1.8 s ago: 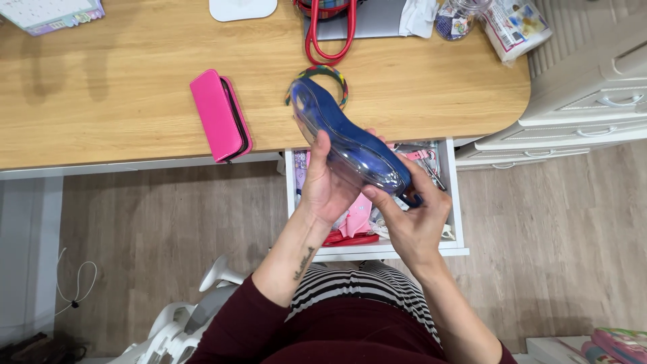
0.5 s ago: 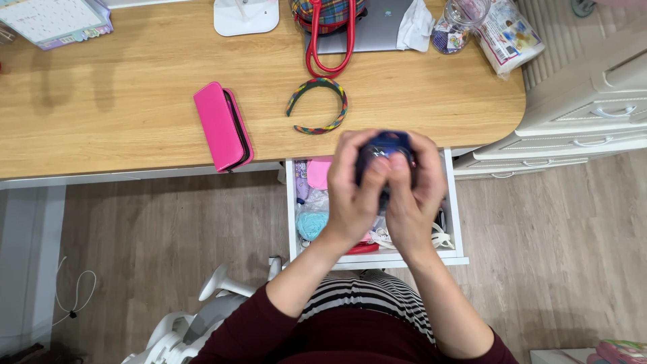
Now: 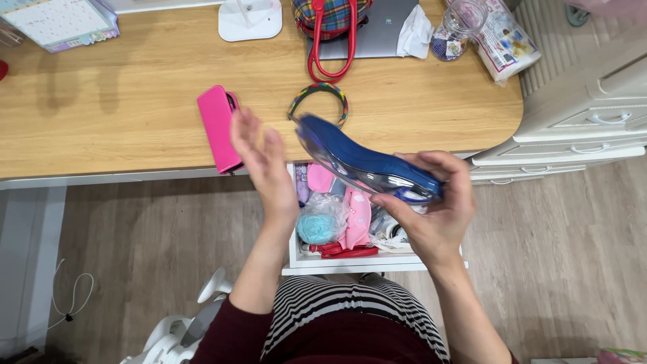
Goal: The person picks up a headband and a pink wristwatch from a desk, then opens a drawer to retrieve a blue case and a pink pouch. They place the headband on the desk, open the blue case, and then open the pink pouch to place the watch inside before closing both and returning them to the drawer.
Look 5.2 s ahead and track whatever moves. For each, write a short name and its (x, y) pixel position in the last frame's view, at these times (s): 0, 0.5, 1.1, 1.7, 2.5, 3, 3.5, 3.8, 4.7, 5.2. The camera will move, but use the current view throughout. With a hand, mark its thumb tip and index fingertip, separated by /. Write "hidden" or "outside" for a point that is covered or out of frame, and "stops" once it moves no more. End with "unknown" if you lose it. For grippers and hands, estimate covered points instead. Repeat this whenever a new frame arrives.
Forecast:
blue and clear goggles case: (369, 164) (414, 201) (396, 195) (366, 231) (390, 223) (372, 219) (335, 186) (331, 191) stops
silver scissors with pink rings: hidden hidden hidden hidden hidden hidden (279, 199) (289, 196) (297, 166) (286, 153)
left hand: (287, 137)/(261, 113) (375, 206)/(400, 175) (355, 185)/(381, 180) (373, 237)/(357, 228) (339, 186)/(335, 174) (334, 187)/(330, 185) (277, 220)/(275, 224) (286, 212)/(284, 213) (206, 143)/(203, 129) (220, 152)/(208, 132)
right hand: (372, 199)/(423, 156) (437, 227)/(420, 186) (394, 193)/(390, 177) (389, 186)/(383, 196) (394, 202)/(391, 208) (372, 200)/(372, 203) (336, 167)/(352, 162) (325, 168)/(330, 167) (301, 165)/(302, 144) (296, 142)/(287, 141)

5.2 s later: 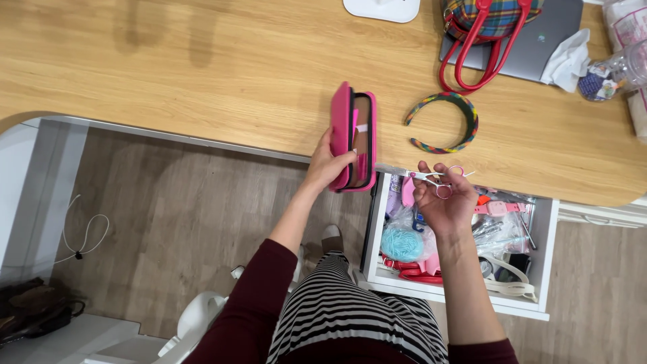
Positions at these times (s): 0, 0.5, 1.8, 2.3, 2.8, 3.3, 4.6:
pink zippered pouch: (354, 136) (375, 139) (370, 131) (370, 131) (372, 129) (371, 127) (362, 134)
silver scissors with pink rings: (433, 179) (435, 153) (425, 154) (413, 160) (410, 151) (407, 147) (383, 154)
left hand: (362, 161)/(336, 128) (373, 157)/(356, 127) (378, 147)/(370, 136) (384, 143)/(371, 129) (370, 151)/(372, 144) (350, 133)/(345, 121) (357, 141)/(352, 141)
right hand: (450, 171)/(439, 166) (472, 128)/(453, 146) (451, 139)/(438, 150) (440, 154)/(429, 161) (417, 159)/(437, 155) (422, 160)/(440, 141) (404, 163)/(417, 156)

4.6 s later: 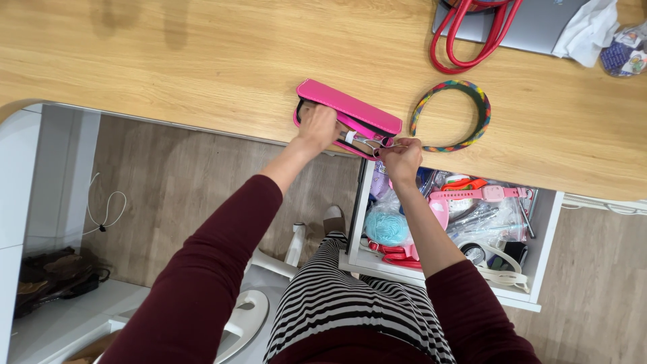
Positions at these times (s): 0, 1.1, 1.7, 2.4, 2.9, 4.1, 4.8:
pink zippered pouch: (348, 118) (352, 119) (353, 119) (358, 116) (357, 115) (367, 126) (368, 128)
silver scissors with pink rings: (366, 142) (385, 144) (403, 140) (425, 145) (444, 144) (418, 134) (418, 134)
left hand: (338, 127)/(333, 127) (352, 131)/(348, 127) (353, 121)/(346, 117) (364, 130)/(359, 129) (368, 124)/(366, 125) (304, 117)/(298, 115) (322, 99)/(319, 101)
right hand: (388, 151)/(403, 143) (385, 150)/(396, 141) (384, 142)/(401, 133) (388, 145)/(409, 138) (385, 139)/(407, 132) (399, 150)/(398, 144) (411, 124)/(415, 133)

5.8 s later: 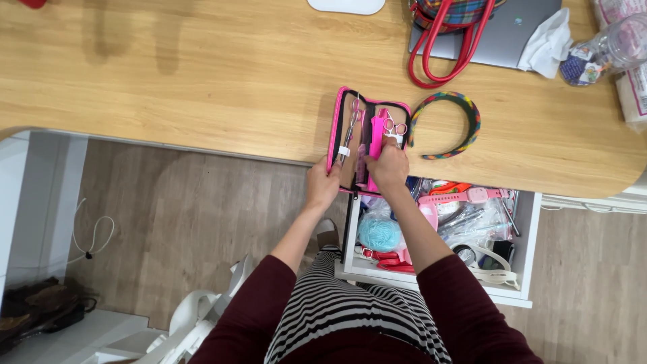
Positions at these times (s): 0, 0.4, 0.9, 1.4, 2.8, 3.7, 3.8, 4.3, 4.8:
pink zippered pouch: (368, 141) (373, 143) (377, 143) (379, 143) (383, 144) stops
hot pink comb: (376, 138) (375, 141) (379, 137) (384, 136) (403, 138) (383, 137) (384, 137) (420, 136) (390, 131)
black comb: (366, 136) (366, 136) (366, 136) (366, 136) (366, 136) (378, 116) (380, 115) (395, 141) (400, 121)
light pink razor comb: hidden (385, 118) hidden hidden (387, 136) (389, 120) (391, 130) (401, 181) (411, 131)
left hand: (338, 161)/(339, 166) (349, 165)/(348, 168) (354, 166)/(350, 163) (357, 167)/(353, 166) (364, 168)/(357, 163) (363, 169)/(356, 164) (363, 170)/(357, 164) (364, 170)/(358, 165) (369, 170)/(360, 164)
right hand: (367, 160)/(383, 149) (367, 157)/(378, 153) (373, 156)/(386, 143) (372, 152)/(383, 146) (386, 153)/(395, 151) (376, 159)/(390, 151) (377, 159)/(392, 148) (400, 153)/(419, 148) (379, 148)/(395, 132)

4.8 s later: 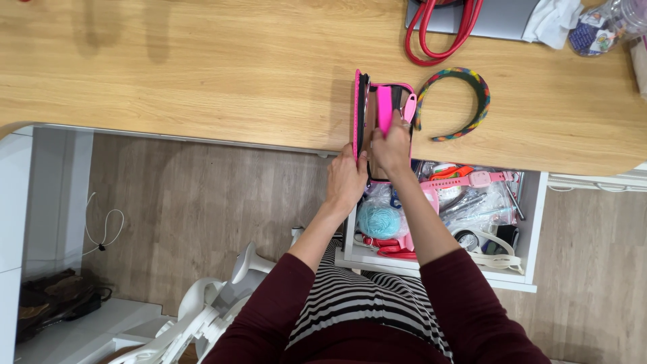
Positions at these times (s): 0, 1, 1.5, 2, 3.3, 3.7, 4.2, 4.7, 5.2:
hot pink comb: (384, 111) (372, 126) (372, 126) (372, 126) (372, 126) (372, 120) stops
black comb: (396, 101) (390, 127) (383, 127) stops
light pink razor comb: (408, 111) (402, 128) (395, 126) (406, 134) (405, 120) (403, 122) (397, 130) (399, 130) (410, 121)
left hand: (364, 153)/(355, 147) (366, 154)/(357, 147) (353, 158)/(351, 149) (367, 158)/(362, 146) (362, 159)/(355, 128) (378, 155)/(363, 144) (375, 152)/(365, 149) (385, 154)/(371, 144) (373, 152)/(366, 150)
right hand: (376, 130)/(392, 113) (410, 137)/(406, 128) (393, 142)/(405, 131) (401, 148)/(413, 132) (407, 139)/(419, 115) (403, 141)/(418, 116) (396, 143)/(413, 122) (396, 145)/(419, 122) (409, 141)/(418, 125)

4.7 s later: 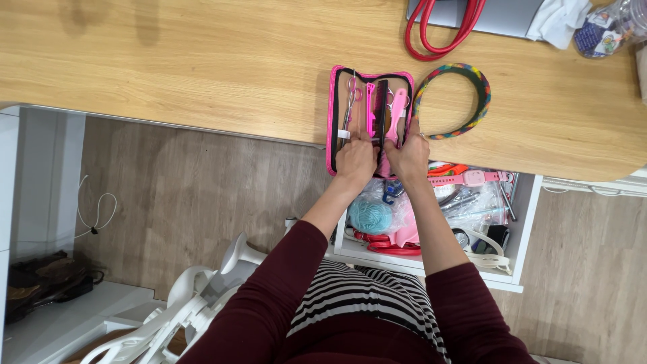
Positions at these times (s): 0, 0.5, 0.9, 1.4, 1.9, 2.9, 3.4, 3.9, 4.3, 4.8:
pink zippered pouch: (369, 121) (371, 121) (369, 122) (369, 122) (372, 122) (368, 141) (354, 144) (352, 135) (335, 112) (331, 132)
silver scissors with pink rings: (397, 112) (397, 112) (397, 112) (397, 112) (397, 112) (374, 135) hidden hidden hidden hidden
hot pink comb: (370, 111) (366, 112) (367, 112) (361, 114) (364, 126) (364, 139) hidden hidden hidden hidden
black comb: (380, 119) (378, 121) (376, 119) (372, 120) (375, 123) (404, 114) hidden hidden hidden hidden
light pink razor comb: (393, 125) (405, 116) (391, 124) (382, 117) (384, 114) (362, 116) hidden hidden hidden hidden
left hand: (378, 149)/(364, 139) (366, 147)/(360, 144) (370, 144)/(364, 147) (360, 147)/(358, 149) (322, 118)/(324, 120) (343, 138)/(361, 141) (367, 145)/(361, 137) (364, 130)/(352, 127) (344, 103)/(334, 105) (345, 136)/(335, 116)
right hand: (389, 140)/(414, 118) (403, 137)/(413, 121) (384, 137)/(411, 117) (374, 141)/(412, 116) (376, 141)/(410, 103) (398, 154)/(398, 121) (385, 165)/(377, 141) (407, 155)/(399, 135) (349, 196)/(341, 209) (399, 200)/(386, 216)

